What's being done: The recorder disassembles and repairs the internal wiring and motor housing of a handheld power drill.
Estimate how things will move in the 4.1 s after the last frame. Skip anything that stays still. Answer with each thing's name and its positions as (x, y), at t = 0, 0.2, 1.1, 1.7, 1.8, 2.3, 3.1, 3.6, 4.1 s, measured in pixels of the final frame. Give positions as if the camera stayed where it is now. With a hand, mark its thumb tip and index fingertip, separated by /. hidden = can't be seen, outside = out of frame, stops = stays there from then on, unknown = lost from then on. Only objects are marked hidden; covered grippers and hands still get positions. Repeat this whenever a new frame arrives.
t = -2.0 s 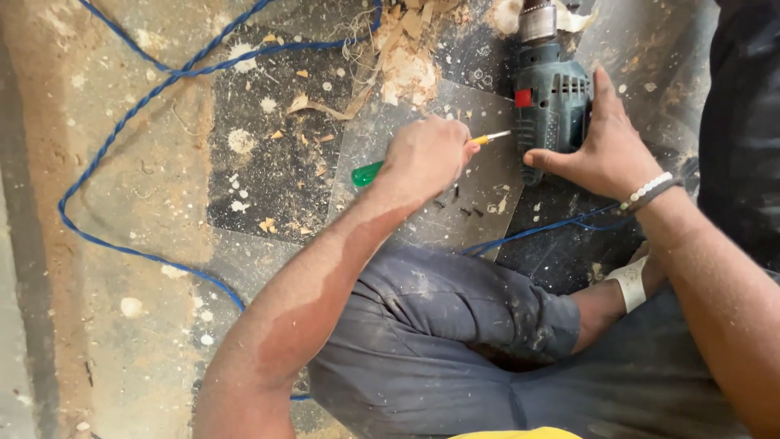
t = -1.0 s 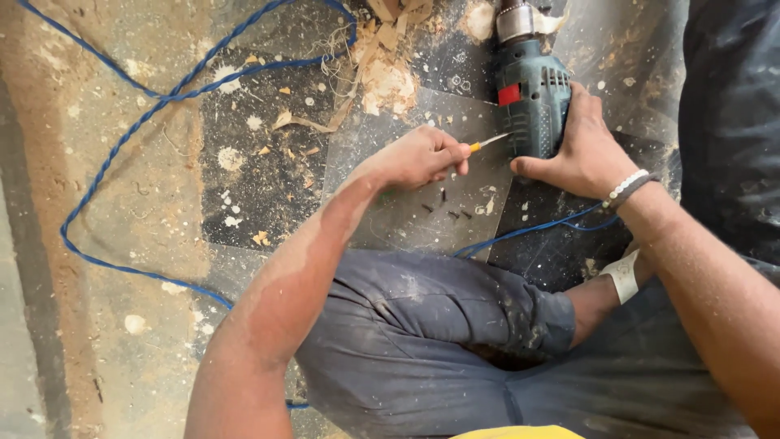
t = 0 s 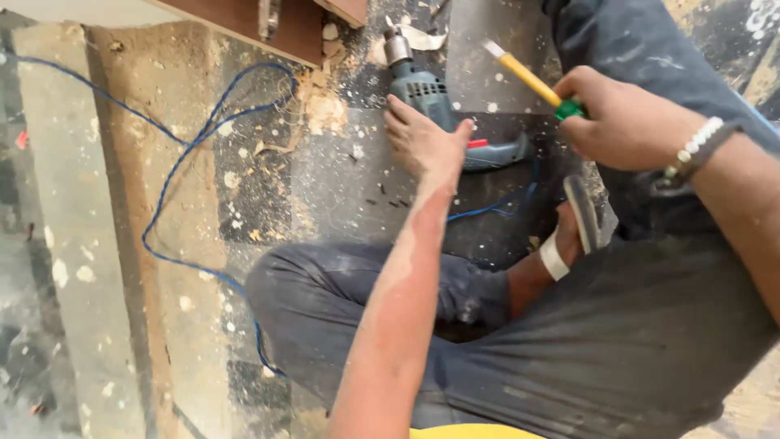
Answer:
green and yellow screwdriver: (548, 94) (561, 117) (546, 126) (552, 134) (542, 137) (534, 132) (542, 165) (521, 158) (520, 172)
power drill: (429, 110) (441, 112) (456, 118) (463, 117) (464, 120) (467, 118) (467, 121) (465, 122) (472, 116)
left hand: (467, 123)/(384, 97) (462, 139)/(396, 103) (467, 154)/(420, 109) (472, 155)/(425, 106) (471, 156)/(426, 105) (474, 161)/(426, 106) (461, 171)/(432, 95) (463, 166)/(426, 106) (466, 164)/(431, 101)
right hand: (566, 119)/(565, 92) (573, 133)/(564, 116) (581, 144)/(556, 126) (563, 156)/(541, 131) (552, 150)/(534, 137) (553, 142)/(535, 134) (558, 166)/(545, 167) (542, 152)/(525, 154) (539, 168)/(521, 173)

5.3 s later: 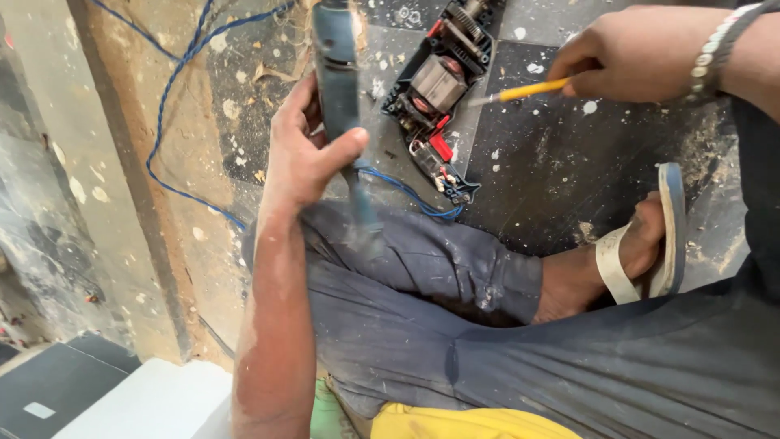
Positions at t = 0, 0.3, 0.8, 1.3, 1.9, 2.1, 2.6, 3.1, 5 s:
green and yellow screwdriver: (546, 87) (578, 58) (579, 43) (458, 93) stops
drill housing cover: (341, 104) (306, 149) (343, 164) (352, 183) (399, 176) (383, 189) (397, 149) (406, 125) outside
blue power cord: (152, 174) (152, 174) (152, 174) (152, 174) (152, 174) (152, 174) (152, 174) (152, 174) (306, 177)
left hand: (362, 135)/(338, 79) (279, 148)/(320, 97) (310, 162)/(345, 139) (301, 197)/(342, 137) (303, 234)/(321, 239) (301, 285)/(298, 248) unknown
right hand: (569, 90)/(562, 77) (606, 70)/(599, 47) (600, 57)/(588, 27) (398, 147)/(392, 131) (468, 132)/(467, 118) (435, 156)/(429, 129) unknown

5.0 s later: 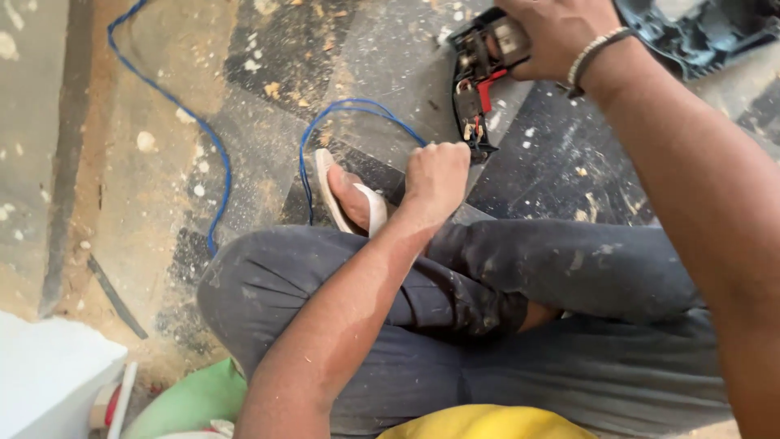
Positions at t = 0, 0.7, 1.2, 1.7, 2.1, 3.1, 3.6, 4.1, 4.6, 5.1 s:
green and yellow screwdriver: (600, 133) (600, 133) (600, 133) (600, 133) (600, 133) (618, 154) (633, 109) (651, 51) (451, 59) (419, 64)
power drill: hidden (494, 38) (498, 45) (509, 59) (509, 71) stops
blue power cord: (317, 119) (206, 104) (200, 108) (213, 101) (223, 95) (215, 112) (222, 113) (212, 107) (205, 97) (203, 98)
left hand: (454, 160)/(456, 164) (388, 111)/(387, 114) (391, 107)/(389, 104) (398, 114)/(396, 114) (404, 106)/(404, 113) (399, 107)/(399, 108) (398, 112)/(399, 114) (408, 118)/(404, 104) (416, 122)/(412, 100) (414, 119)/(415, 100)

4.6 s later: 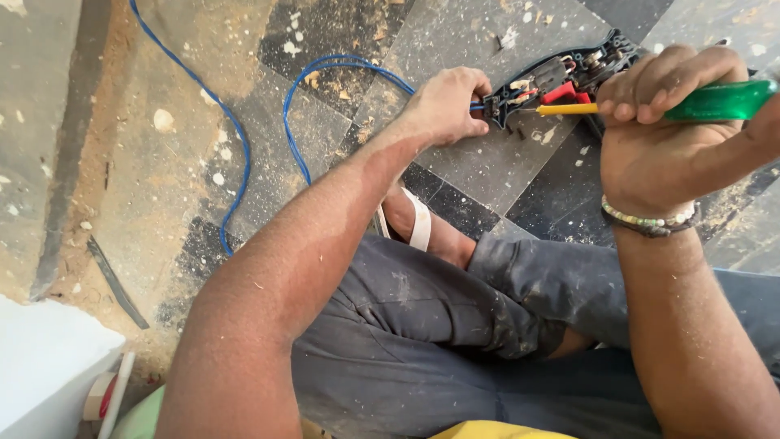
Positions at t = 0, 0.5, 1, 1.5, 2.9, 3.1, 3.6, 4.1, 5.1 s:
green and yellow screwdriver: (652, 106) (607, 104) (596, 107) (523, 125) (484, 132) (480, 129) (480, 128) (472, 136) (534, 129)
power drill: (585, 73) (585, 73) (585, 73) (585, 73) (585, 73) (585, 73) (585, 73) (585, 73) (608, 96)
left hand: (486, 126)/(483, 100) (482, 122)/(485, 101) (484, 123)/(484, 102) (490, 122)/(486, 102) (494, 113)/(486, 108) (494, 113)/(486, 108) (494, 113)/(487, 109) (496, 109)/(490, 108) (524, 85)/(487, 124)
right hand: outside/(652, 135) (744, 127)/(621, 130) (724, 130)/(622, 127) (615, 142)/(589, 107) (609, 155)/(589, 140) (617, 150)/(588, 138) (625, 144)/(596, 132) (604, 164)/(576, 139) (653, 183)/(620, 168)

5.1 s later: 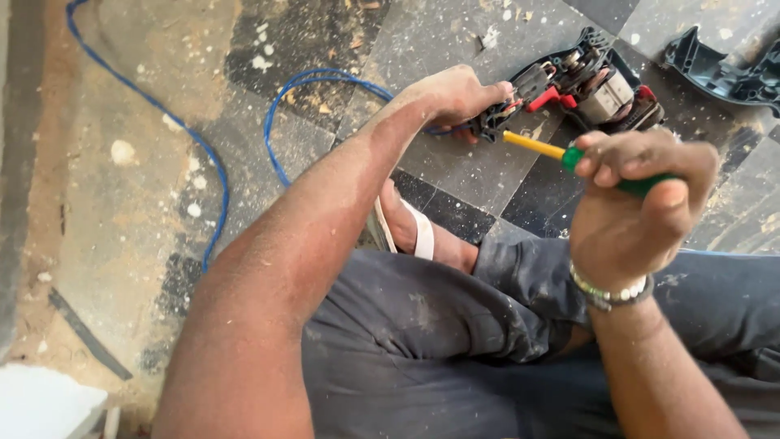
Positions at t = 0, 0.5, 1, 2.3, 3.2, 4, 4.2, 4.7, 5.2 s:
green and yellow screwdriver: (578, 160) (539, 146) (571, 150) (568, 160) (581, 180) (615, 159) (621, 161) (592, 162) (583, 154)
power drill: (587, 91) (577, 88) (584, 91) (599, 92) (612, 89) (585, 86) (587, 84) (594, 84) (601, 80)
blue power cord: (282, 90) (278, 100) (284, 101) (292, 100) (298, 91) (281, 98) (281, 96) (278, 92) (290, 88)
left hand: (510, 87)/(474, 127) (513, 99)/(473, 132) (510, 112)/(477, 136) (501, 109)/(484, 135) (503, 112)/(490, 132) (496, 104)/(486, 132) (497, 103)/(487, 132) (509, 83)/(495, 130) (522, 75)/(501, 127)
right hand: (682, 196)/(636, 177) (657, 176)/(618, 164) (690, 182)/(648, 164) (651, 208)/(614, 189) (598, 221)/(595, 191) (652, 176)/(649, 157) (659, 181)/(652, 156) (621, 194)/(617, 149) (602, 166)/(584, 132)

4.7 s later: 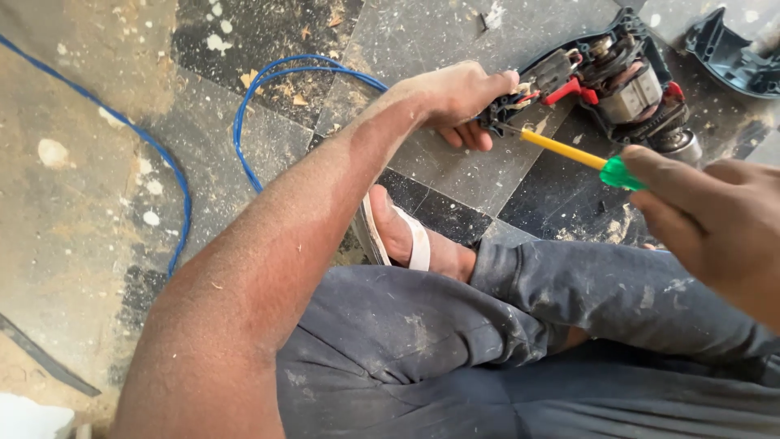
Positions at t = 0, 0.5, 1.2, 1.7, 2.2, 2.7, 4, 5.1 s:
green and yellow screwdriver: (603, 166) (597, 161) (586, 178) (570, 164) (555, 150) (607, 156) (594, 188) (592, 195)
power drill: (614, 85) (626, 80) (617, 85) (614, 81) (610, 83) (607, 90) (595, 103) (601, 98)
blue power cord: (253, 85) (266, 79) (267, 78) (267, 72) (270, 73) (258, 84) (279, 91) (274, 92)
left hand: (512, 75)/(494, 124) (526, 65)/(500, 120) (522, 68)/(499, 121) (517, 68)/(497, 115) (508, 68)/(491, 119) (499, 80)/(483, 119) (478, 140)/(477, 141) (465, 142)/(483, 136)
right hand: (634, 201)/(630, 153) (620, 178)/(596, 135) (623, 209)/(585, 163) (599, 195)/(572, 160) (597, 201)/(570, 158) (628, 187)/(619, 164) (607, 209)/(600, 182) (611, 206)/(600, 187)

